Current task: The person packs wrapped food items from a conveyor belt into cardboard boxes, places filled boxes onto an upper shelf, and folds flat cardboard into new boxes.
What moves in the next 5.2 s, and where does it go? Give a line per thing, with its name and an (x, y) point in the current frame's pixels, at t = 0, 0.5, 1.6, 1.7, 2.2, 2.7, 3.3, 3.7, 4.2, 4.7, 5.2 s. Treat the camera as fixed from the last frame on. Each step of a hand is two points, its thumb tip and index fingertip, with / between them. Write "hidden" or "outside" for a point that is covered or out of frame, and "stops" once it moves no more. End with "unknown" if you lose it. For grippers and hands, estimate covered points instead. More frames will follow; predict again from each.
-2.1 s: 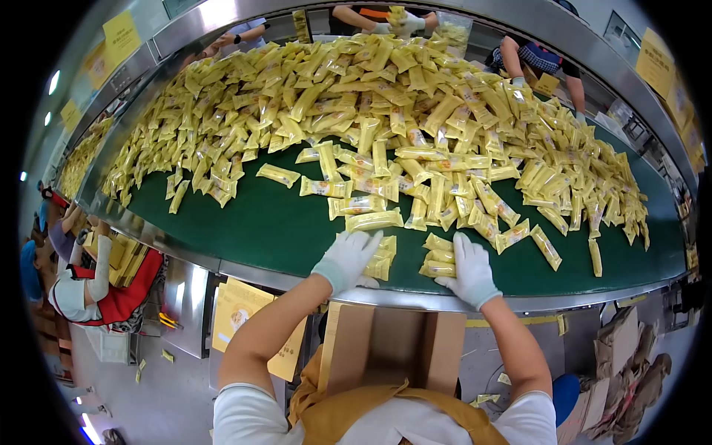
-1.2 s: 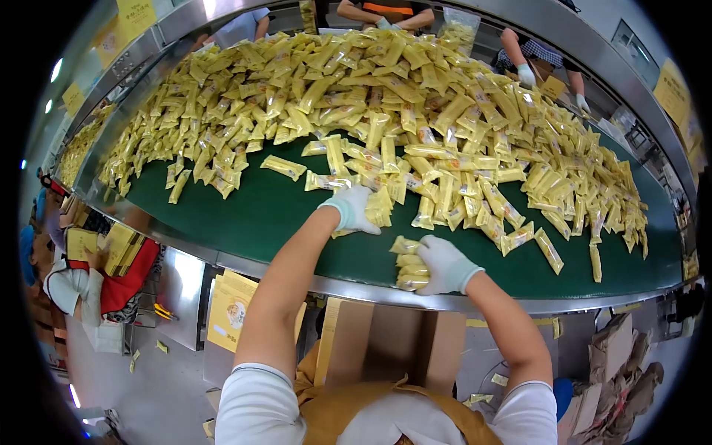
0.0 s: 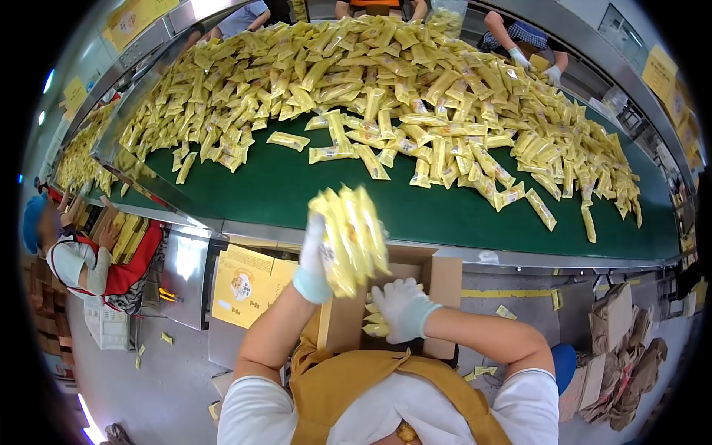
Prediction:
bunch of yellow snack packets: (350, 239) (402, 282) (388, 279) (388, 279) (372, 272) stops
bunch of yellow snack packets: (380, 319) (376, 330) (372, 330) (371, 328) (368, 310) stops
bunch of yellow snack packets: hidden hidden hidden hidden hidden hidden (330, 181) (365, 166) (377, 162) (345, 184) (347, 203)
bunch of yellow snack packets: hidden hidden hidden hidden hidden hidden (456, 224) (451, 178) (426, 203) (440, 223) (435, 211)
left hand: (308, 206)/(364, 206) (397, 287)/(408, 257) (389, 294)/(406, 264) (385, 297)/(397, 273) (402, 155)/(389, 130) (346, 181)/(353, 159) (319, 196)/(325, 170) (364, 179)/(366, 158) (380, 177)/(371, 161) (345, 195)/(348, 171) (345, 227)/(341, 176)
right hand: (391, 332)/(382, 290) (380, 348)/(373, 320) (390, 339)/(387, 331) (391, 343)/(390, 337) (486, 166)/(491, 159) (404, 198)/(428, 172) (457, 239)/(464, 220) (441, 191)/(457, 186) (427, 220)/(426, 202) (436, 245)/(446, 212) (440, 239)/(443, 197)

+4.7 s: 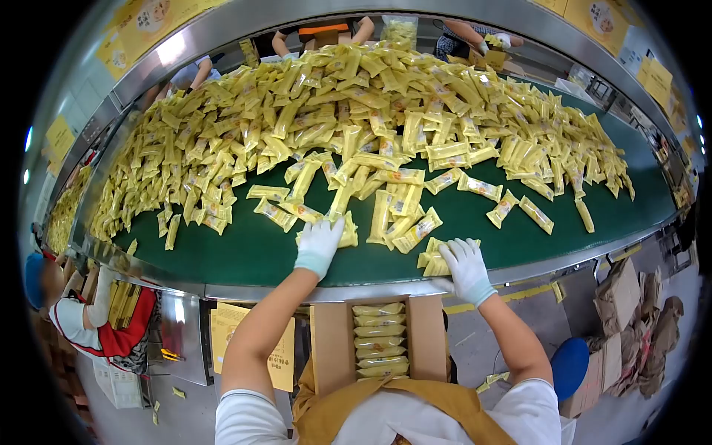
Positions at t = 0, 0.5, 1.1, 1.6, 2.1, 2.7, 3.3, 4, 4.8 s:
bunch of yellow snack packets: (336, 234) (342, 253) (300, 213) (301, 235) (324, 248) (261, 285) (343, 335) (364, 326) (358, 324)
bunch of yellow snack packets: (439, 258) (432, 246) (404, 246) (410, 250) (417, 245) (435, 274) (349, 372) (348, 378) (363, 361)
left hand: (338, 245)/(337, 219) (344, 278)/(331, 226) (298, 245)/(302, 202) (292, 263)/(295, 224) (328, 273)/(315, 219) (229, 271)/(253, 255) (348, 378)/(345, 297) (362, 338)/(369, 304) (368, 225)/(356, 198)
right hand: (439, 280)/(443, 246) (442, 274)/(438, 230) (422, 278)/(417, 239) (423, 282)/(421, 245) (421, 278)/(436, 229) (465, 251)/(419, 253) (351, 367)/(336, 347) (352, 393)/(351, 361) (368, 215)/(382, 193)

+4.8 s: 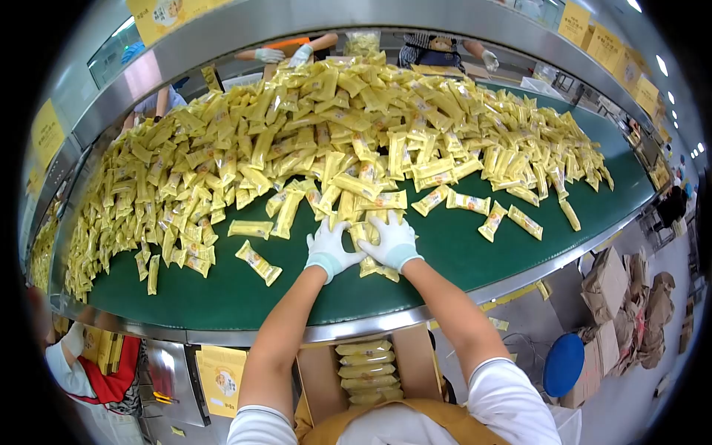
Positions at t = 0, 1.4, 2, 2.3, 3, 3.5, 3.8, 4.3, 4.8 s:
yellow cardboard box: (368, 373) (368, 373) (368, 373) (368, 373) (368, 373) (366, 366) (377, 379) (345, 278) outside
bunch of yellow snack packets: hidden (327, 291) (318, 298) (302, 294) (367, 363) (364, 359) (387, 375) (382, 268) hidden
bunch of yellow snack packets: hidden (374, 260) (414, 280) (425, 276) (373, 423) (381, 417) (377, 422) (296, 309) hidden
left hand: (362, 255)/(346, 228) (325, 309)/(319, 289) (320, 321)/(309, 283) (301, 318)/(288, 285) (378, 405)/(376, 372) (394, 423)/(387, 388) (284, 395)/(270, 377) (294, 332)/(304, 308) outside
right hand: (361, 245)/(373, 220) (376, 274)/(387, 261) (416, 296)/(423, 262) (428, 298)/(440, 263) (395, 426)/(384, 418) (370, 341)/(382, 326) (423, 353)/(419, 347) (455, 289)/(448, 279) outside

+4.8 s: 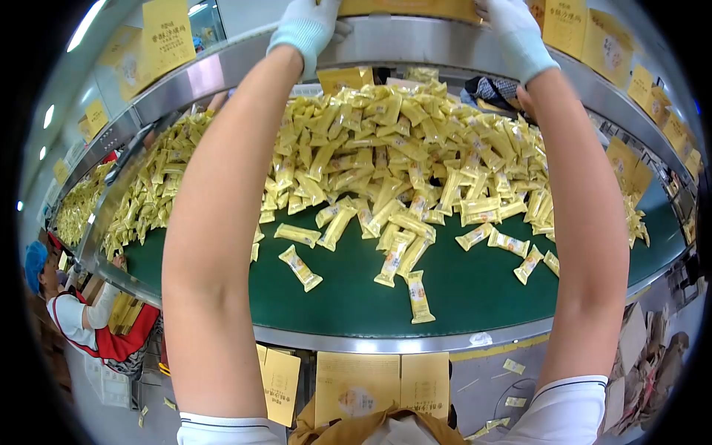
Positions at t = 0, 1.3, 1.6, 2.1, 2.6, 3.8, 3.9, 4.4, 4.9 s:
yellow cardboard box: (406, 7) (487, 4) (487, 4) (487, 4) (487, 4) hidden hidden hidden hidden
yellow cardboard box: (382, 388) (395, 408) (424, 407) (387, 407) (387, 412) (380, 393) (382, 397) (383, 389) (384, 389)
left hand: outside (294, 420)/(342, 416) outside (356, 444)/(341, 439) (379, 422)/(382, 398) (357, 382)/(355, 374) (358, 390)/(354, 378) (346, 390)/(340, 370) (227, 239)/(217, 232)
right hand: outside (497, 389)/(501, 365) (499, 385)/(512, 362) (432, 428)/(437, 419) outside/(432, 400) (401, 401)/(425, 366) (401, 403)/(426, 367) (422, 384)/(427, 368) (563, 252)/(566, 247)

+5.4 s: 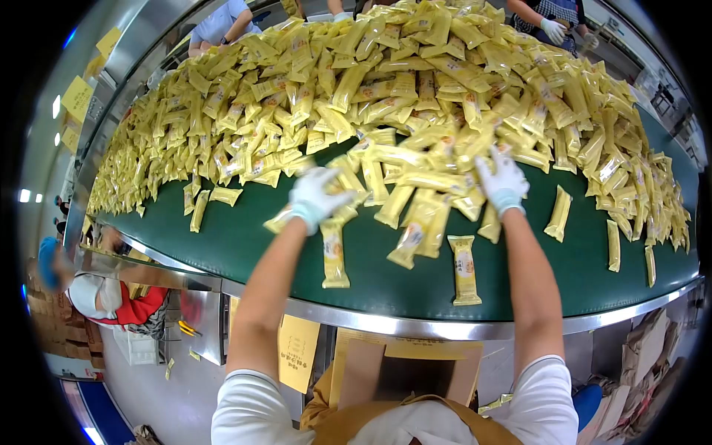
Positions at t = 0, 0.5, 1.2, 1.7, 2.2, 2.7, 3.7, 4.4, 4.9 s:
bunch of yellow snack packets: hidden hidden (408, 236) (408, 241) (398, 255) (394, 281) (359, 282) (304, 336) (298, 395)
bunch of yellow snack packets: hidden hidden (543, 254) (489, 271) (460, 290) (485, 303) (490, 292) (425, 405) (423, 422)
left hand: (354, 194)/(338, 171) (385, 224)/(397, 200) (391, 253)/(407, 219) (414, 273)/(395, 249) (388, 268)/(398, 249) (394, 314)/(388, 255) (370, 315)/(344, 257) (269, 338)/(315, 302) (260, 422)/(313, 345)
right hand: (475, 162)/(492, 148) (458, 218)/(479, 197) (536, 271)/(554, 256) (496, 296)/(505, 275) (480, 296)/(476, 290) (486, 331)/(502, 281) (479, 325)/(505, 277) (435, 436)/(436, 376) outside/(394, 411)

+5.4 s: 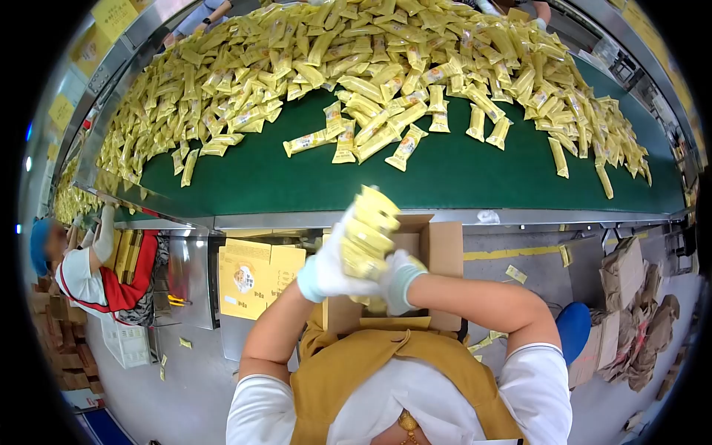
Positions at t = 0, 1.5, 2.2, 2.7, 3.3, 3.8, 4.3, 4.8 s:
bunch of yellow snack packets: (368, 234) (394, 249) stops
bunch of yellow snack packets: (373, 300) (394, 292) stops
bunch of yellow snack packets: hidden hidden (364, 177) (374, 182) (337, 156) (346, 175) (322, 128) (348, 157)
bunch of yellow snack packets: hidden hidden (437, 183) (438, 175) (406, 131) (423, 156) (444, 102) (444, 152)
left hand: (379, 288)/(372, 199) (378, 124)/(350, 107) (358, 180)/(361, 158) (366, 196)/(367, 178) (331, 167)/(328, 151) (355, 197)/(334, 154) (342, 131)/(322, 119) (354, 182)/(338, 147)
right hand: (394, 308)/(384, 276) (386, 115)/(395, 100) (435, 202)/(434, 170) (452, 177)/(447, 163) (411, 144)/(418, 136) (422, 180)/(437, 135) (427, 93)/(445, 104) (448, 177)/(453, 146)

